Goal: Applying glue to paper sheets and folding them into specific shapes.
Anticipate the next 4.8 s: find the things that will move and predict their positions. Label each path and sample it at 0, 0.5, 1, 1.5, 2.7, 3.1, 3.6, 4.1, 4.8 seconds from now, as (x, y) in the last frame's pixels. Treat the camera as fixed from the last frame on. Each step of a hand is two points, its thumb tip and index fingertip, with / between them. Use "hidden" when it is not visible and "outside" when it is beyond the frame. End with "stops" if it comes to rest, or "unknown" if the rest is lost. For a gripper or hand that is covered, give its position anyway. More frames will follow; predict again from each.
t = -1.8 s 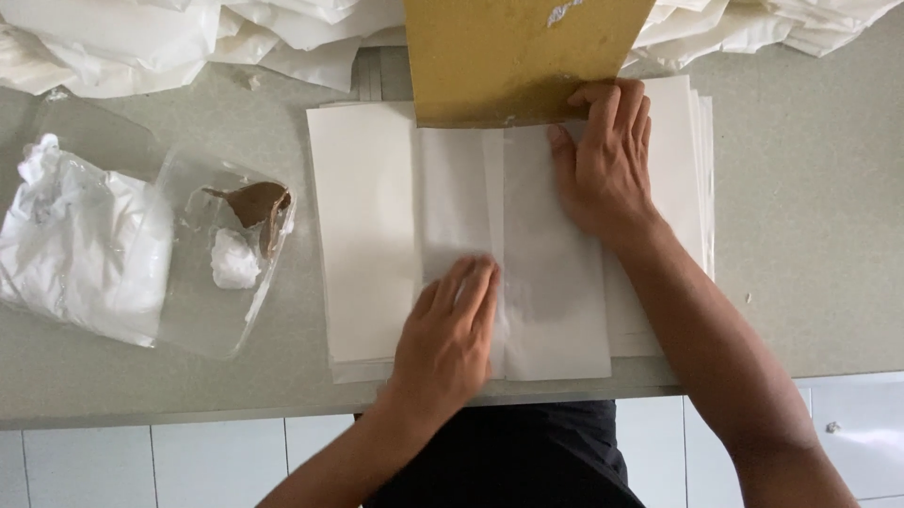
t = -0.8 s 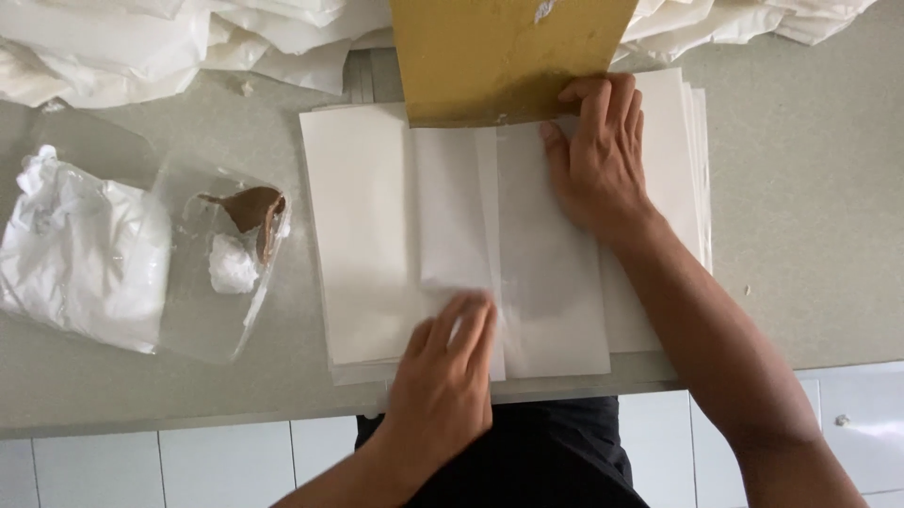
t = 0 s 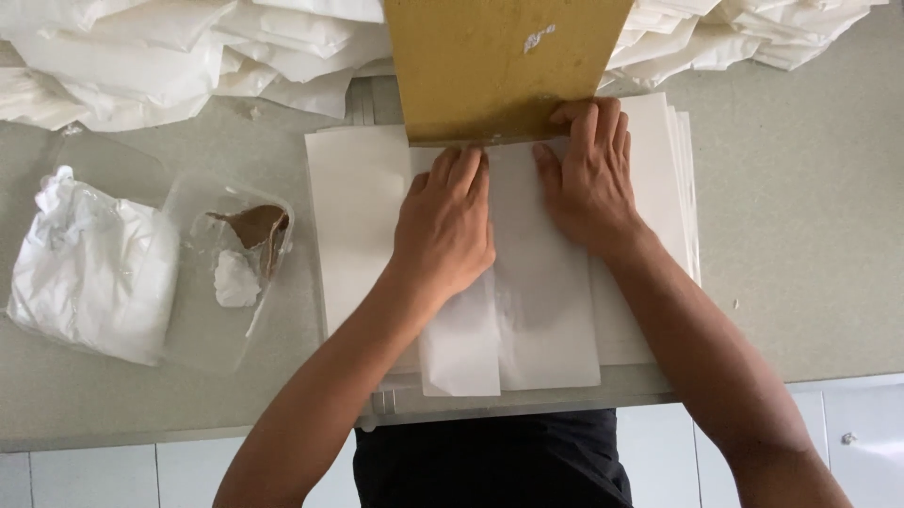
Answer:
gold cardboard template: (501, 73) (504, 73) (505, 67) (505, 65) (499, 84) (500, 86) (497, 88) stops
left hand: (480, 209)/(480, 167) (465, 376)/(478, 333) (435, 262)/(423, 214) (436, 302)/(432, 255) (509, 392)/(467, 326) (490, 418)/(474, 338) (483, 379)/(466, 381) (490, 378)/(480, 382) (500, 385)/(492, 384)

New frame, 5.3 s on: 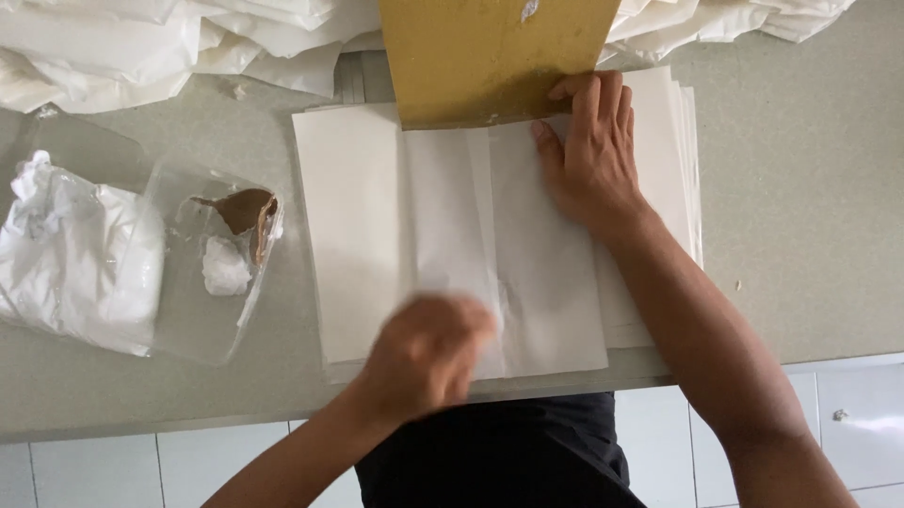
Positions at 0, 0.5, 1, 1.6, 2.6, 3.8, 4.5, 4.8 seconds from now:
gold cardboard template: (494, 63) (492, 67) (497, 55) (498, 167) (471, 280) (489, 295) stops
folded white paper sheet: (504, 250) (504, 250) (504, 250) (487, 320) (629, 204) (480, 139) stops
left hand: (465, 333)/(493, 327) (506, 345)/(490, 269) (511, 327)/(482, 249) (422, 234)/(420, 137) (400, 131)/(464, 132) (439, 182)/(386, 126) (484, 205)/(467, 180) (501, 203)/(469, 130)
right hand: (544, 131)/(558, 100) (542, 129)/(557, 100) (612, 95)/(610, 63) (553, 115)/(606, 74) (330, 91)/(332, 148) (484, 96)/(478, 72) (504, 42)/(507, 59) (509, 90)/(503, 79)

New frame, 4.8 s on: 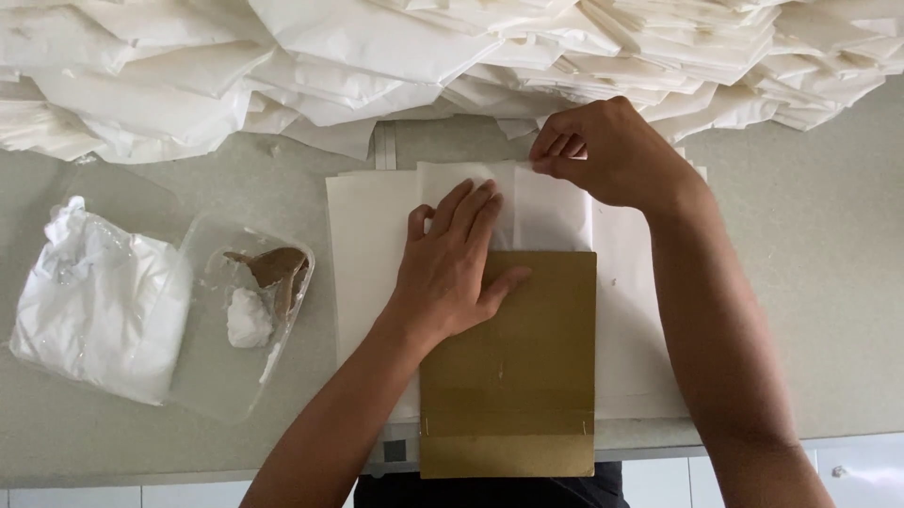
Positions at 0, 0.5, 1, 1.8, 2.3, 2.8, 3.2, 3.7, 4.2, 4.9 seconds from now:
left hand: (527, 273)/(499, 203) (535, 265)/(507, 195) (533, 270)/(504, 210) (531, 279)/(519, 240) (533, 234)/(512, 188) (493, 224)/(487, 233) (487, 218)/(492, 227) (517, 248)/(522, 256) (522, 271)/(515, 284) (577, 397)/(567, 346)
right hand: (539, 169)/(532, 156) (548, 166)/(546, 155) (529, 171)/(531, 162) (529, 166)/(524, 155) (526, 165)/(525, 150) (525, 157)/(522, 151) (515, 168)/(516, 165) (516, 154)/(525, 166) (500, 168)/(511, 167) (504, 171)/(525, 207)

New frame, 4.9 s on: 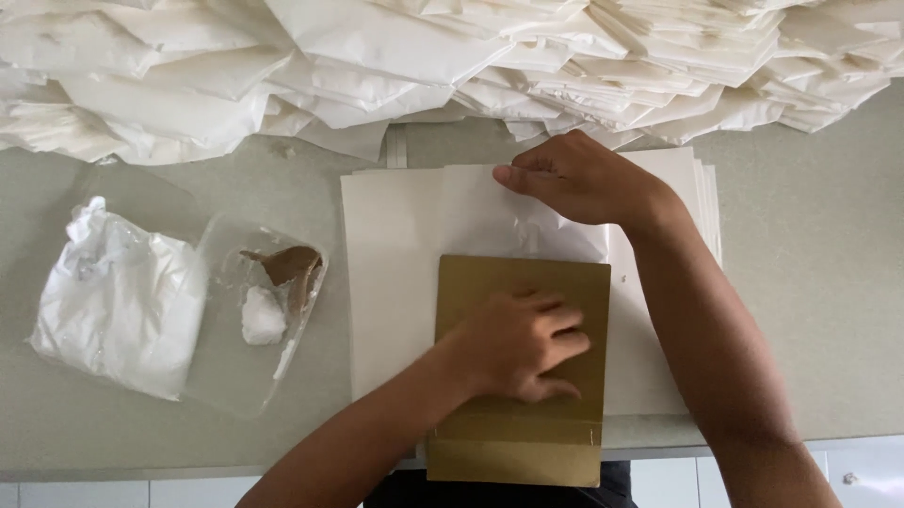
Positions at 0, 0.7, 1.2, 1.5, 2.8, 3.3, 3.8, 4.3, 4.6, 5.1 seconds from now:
gold cardboard template: (518, 368) (517, 367) (516, 351) (515, 337) stops
folded white paper sheet: (520, 213) (520, 230) (492, 211) (492, 213) (506, 198) (512, 197) (508, 195) (510, 191) (513, 198) (526, 189)
left hand: (583, 395)/(574, 344) (585, 393)/(567, 336) (561, 322)/(552, 293) (552, 314)/(551, 285) (453, 222)/(447, 232) (469, 232)/(469, 237) (449, 232)/(439, 207) (466, 229)/(465, 214) (486, 236)/(496, 237) (573, 257)/(532, 193)
right hand: (511, 172)/(532, 208) (489, 186)/(519, 223) (465, 226)/(520, 231) (467, 233)/(512, 226) (556, 186)/(568, 144) (570, 233)/(571, 223) (573, 229)/(570, 223) (576, 224)/(572, 219) (576, 228)/(573, 228) (564, 228)/(582, 219)

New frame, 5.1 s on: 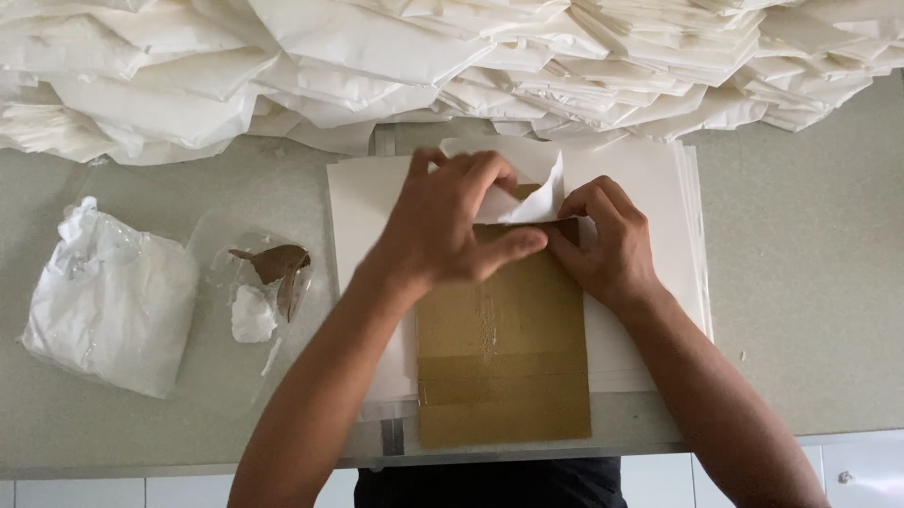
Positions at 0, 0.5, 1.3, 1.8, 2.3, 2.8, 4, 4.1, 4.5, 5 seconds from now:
folded white paper sheet: (508, 186) (520, 189) (510, 209) (496, 208) (495, 210) (487, 192) (496, 196) (496, 200) (499, 207) (500, 207)
left hand: (550, 252)/(514, 190) (554, 253)/(502, 225) (556, 293)/(523, 228) (459, 221)/(443, 221) (448, 245)/(451, 232) (407, 234)/(412, 209) (497, 279)/(512, 263) (495, 277)/(504, 270) (449, 231)/(445, 235) (451, 217)/(451, 187)
right hand: (549, 225)/(566, 216) (553, 220)/(570, 219) (547, 249)/(553, 239) (554, 246)/(549, 243) (556, 244)/(550, 248) (560, 213)/(555, 215) (547, 233)/(541, 231) (544, 239)/(538, 241) (532, 262)/(532, 257) (535, 260)/(526, 260)

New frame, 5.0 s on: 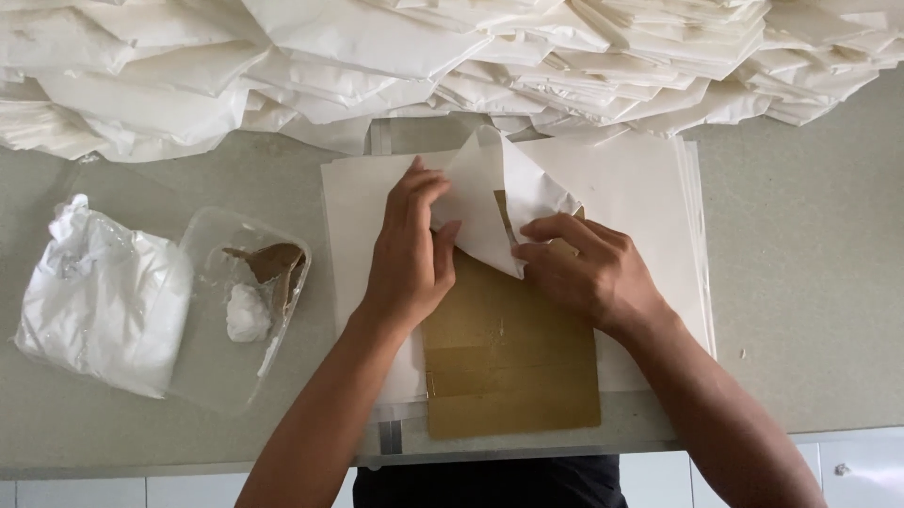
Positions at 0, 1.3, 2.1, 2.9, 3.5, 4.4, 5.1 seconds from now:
brown cardboard glue applicator: (288, 285) (288, 285) (288, 285) (288, 285) (280, 292) (497, 224) (558, 214)
left hand: (449, 217)/(448, 186) (492, 299)/(501, 213) (485, 243)/(500, 215) (501, 291)/(509, 201) (495, 243)/(511, 208) (517, 297)/(490, 190) (470, 220)/(497, 222)
right hand: (534, 260)/(524, 259) (511, 295)/(515, 227) (526, 212)/(508, 175) (521, 179)/(482, 156) (274, 277)/(264, 284) (506, 242)/(518, 215) (544, 230)/(544, 217)

